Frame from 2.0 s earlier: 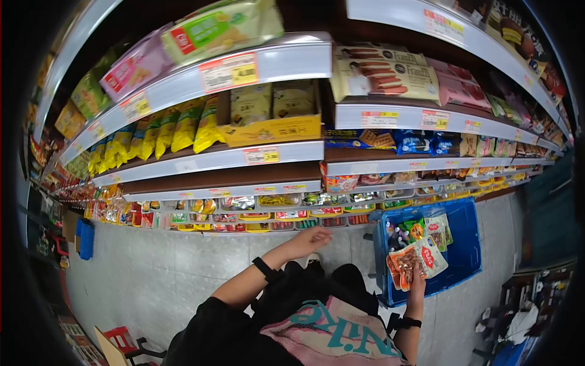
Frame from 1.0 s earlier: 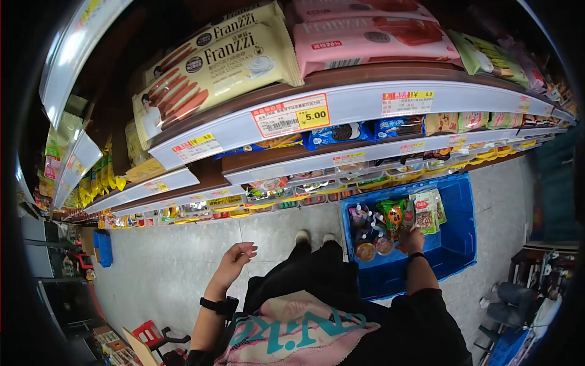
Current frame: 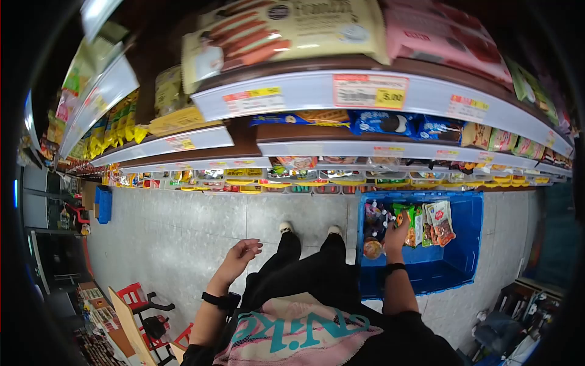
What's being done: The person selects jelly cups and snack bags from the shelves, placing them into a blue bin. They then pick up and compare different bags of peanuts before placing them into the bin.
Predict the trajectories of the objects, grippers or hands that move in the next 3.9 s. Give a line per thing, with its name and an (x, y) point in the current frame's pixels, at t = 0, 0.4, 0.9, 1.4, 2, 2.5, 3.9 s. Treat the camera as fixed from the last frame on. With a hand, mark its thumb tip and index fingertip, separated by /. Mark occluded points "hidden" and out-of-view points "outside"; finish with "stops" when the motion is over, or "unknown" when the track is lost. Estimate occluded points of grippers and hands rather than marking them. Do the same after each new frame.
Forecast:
left hand: (255, 249)/(258, 242) (218, 246)/(223, 239) (167, 255)/(170, 250) (146, 239)/(151, 237) (135, 224)/(140, 221) (126, 222)/(130, 220) (105, 161)/(104, 156)
right hand: (391, 221)/(403, 211) (333, 215)/(333, 213) (188, 227)/(190, 221) (168, 208)/(171, 204) (165, 207)/(168, 202) (154, 209)/(156, 203) (106, 190)/(110, 184)

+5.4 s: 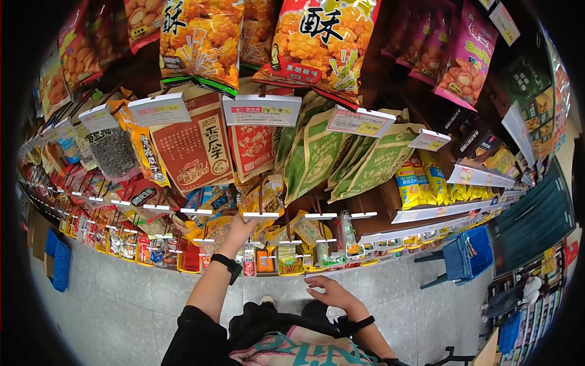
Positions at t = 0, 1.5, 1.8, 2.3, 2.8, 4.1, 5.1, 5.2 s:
yellow peanut bag: (261, 197) (299, 269) (322, 273) (322, 276) (314, 274) (319, 272) (325, 276) (328, 277)
yellow peanut bag: hidden (261, 189) (261, 189) (254, 188) (252, 187) (263, 247) (317, 277) (322, 280)
left hand: (256, 218)/(250, 209) (260, 238)/(258, 234) (258, 210)/(236, 190) (258, 201)/(241, 188) (253, 195)/(237, 183) (251, 248)/(253, 250) (303, 273)/(299, 265) (309, 274)/(297, 263)
right hand: (308, 292)/(306, 281) (313, 278)/(319, 264) (332, 283)/(337, 272) (331, 286)/(337, 276) (326, 282)/(330, 274) (328, 280)/(332, 270) (340, 287)/(341, 277) (345, 287)/(343, 280)

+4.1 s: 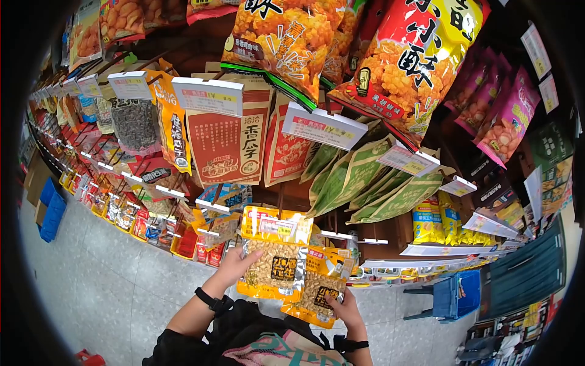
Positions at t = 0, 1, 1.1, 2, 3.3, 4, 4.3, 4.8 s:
yellow peanut bag: (319, 287) (329, 293) (333, 295) (429, 334) (477, 293) (485, 288) (484, 281) (489, 283)
yellow peanut bag: (273, 254) (319, 293) (324, 297) (422, 336) (473, 295) (482, 291) (482, 283) (487, 285)
left hand: (259, 253)/(261, 254) (305, 287)/(301, 278) (311, 288)/(300, 274) (408, 337)/(402, 315) (460, 300)/(455, 289) (470, 296)/(465, 288) (471, 289)/(465, 282) (480, 290)/(475, 285)
right hand: (326, 297)/(332, 288) (337, 306)/(339, 296) (341, 307)/(340, 299) (413, 345)/(410, 337) (463, 307)/(461, 301) (472, 302)/(468, 297) (475, 293)/(471, 289) (478, 295)/(473, 294)

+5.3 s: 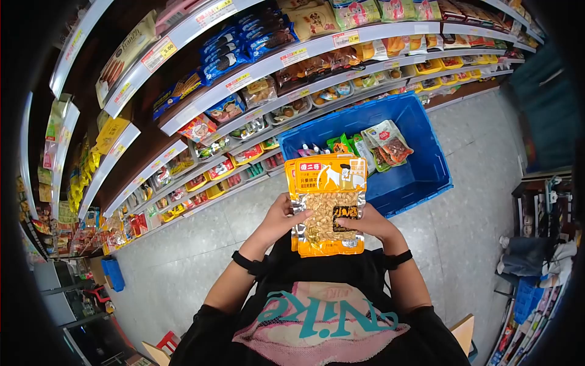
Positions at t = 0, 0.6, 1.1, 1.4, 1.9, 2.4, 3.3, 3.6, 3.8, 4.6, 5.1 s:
yellow peanut bag: (324, 203) (315, 191) (371, 184) (381, 190) (385, 187) (386, 184) (385, 182) (385, 182) (385, 182) hidden hidden
yellow peanut bag: (328, 207) (322, 195) (372, 186) (382, 192) (385, 189) (387, 186) (385, 184) (385, 184) (385, 184) (385, 184) hidden
left hand: (310, 214)/(302, 197) (305, 211)/(291, 186) (282, 220)/(279, 210) (288, 225)/(285, 218) unknown
right hand: (339, 224)/(335, 201) (329, 210)/(333, 187) (382, 185)/(379, 171) (392, 186)/(385, 175) (392, 181)/(386, 175) (395, 178)/(390, 171) (303, 233)/(301, 222) (256, 260)/(252, 250) (235, 266)/(232, 257) (165, 236)/(166, 231) (142, 232)/(144, 227)

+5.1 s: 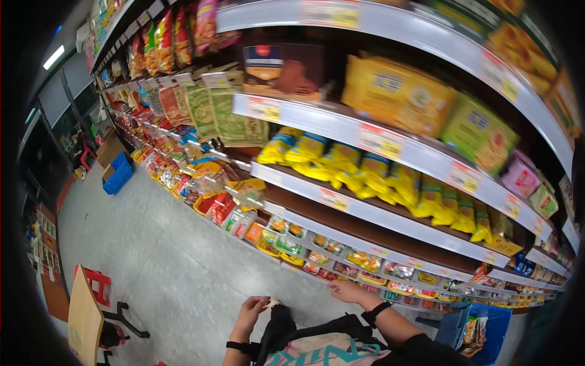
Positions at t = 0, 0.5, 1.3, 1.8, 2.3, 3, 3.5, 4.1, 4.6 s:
blue peanut bag: (194, 143) (194, 143) (194, 143) (197, 149) (183, 142) (178, 143) (168, 145) (163, 154) (161, 171)
left hand: (263, 300)/(265, 299) (194, 271)/(196, 269) (161, 214)/(164, 215) (178, 167)/(179, 158) (187, 153)/(194, 145) (182, 147)/(186, 151) (177, 151)/(182, 151) (170, 156)/(175, 155) (169, 170)/(173, 173)
right hand: (330, 294)/(330, 286) (234, 252)/(235, 247) (204, 169)/(212, 159) (208, 165)/(218, 154) (201, 161)/(212, 152) (195, 164)/(209, 158) (179, 160)/(189, 154) (170, 171)/(183, 167) (167, 185)/(176, 186)

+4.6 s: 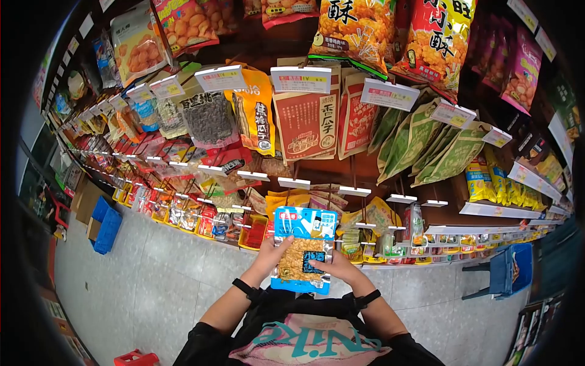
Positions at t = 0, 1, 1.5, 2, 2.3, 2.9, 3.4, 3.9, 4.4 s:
blue peanut bag: (303, 251) (337, 250) (329, 248) (326, 246) (324, 245) (299, 236) (286, 234) (289, 231) (299, 230)
orange peanut bag: (272, 168) (270, 173) (271, 178) (264, 182) (257, 188) (247, 204) (242, 207) (245, 210) (268, 229)
left hand: (291, 239)/(293, 239) (279, 176)/(275, 177) (273, 175)/(276, 178) (269, 194)/(276, 195) (262, 206)/(268, 204) (247, 231)/(252, 227) (237, 233)/(241, 225) (240, 237)/(241, 229) (247, 251)/(257, 253)
right hand: (311, 264)/(312, 254) (342, 266)/(347, 264) (333, 265)/(339, 264) (331, 263)/(338, 261) (330, 260)/(337, 258) (305, 249)/(311, 242) (285, 245)/(288, 240) (283, 241)/(287, 237) (290, 244)/(290, 239)

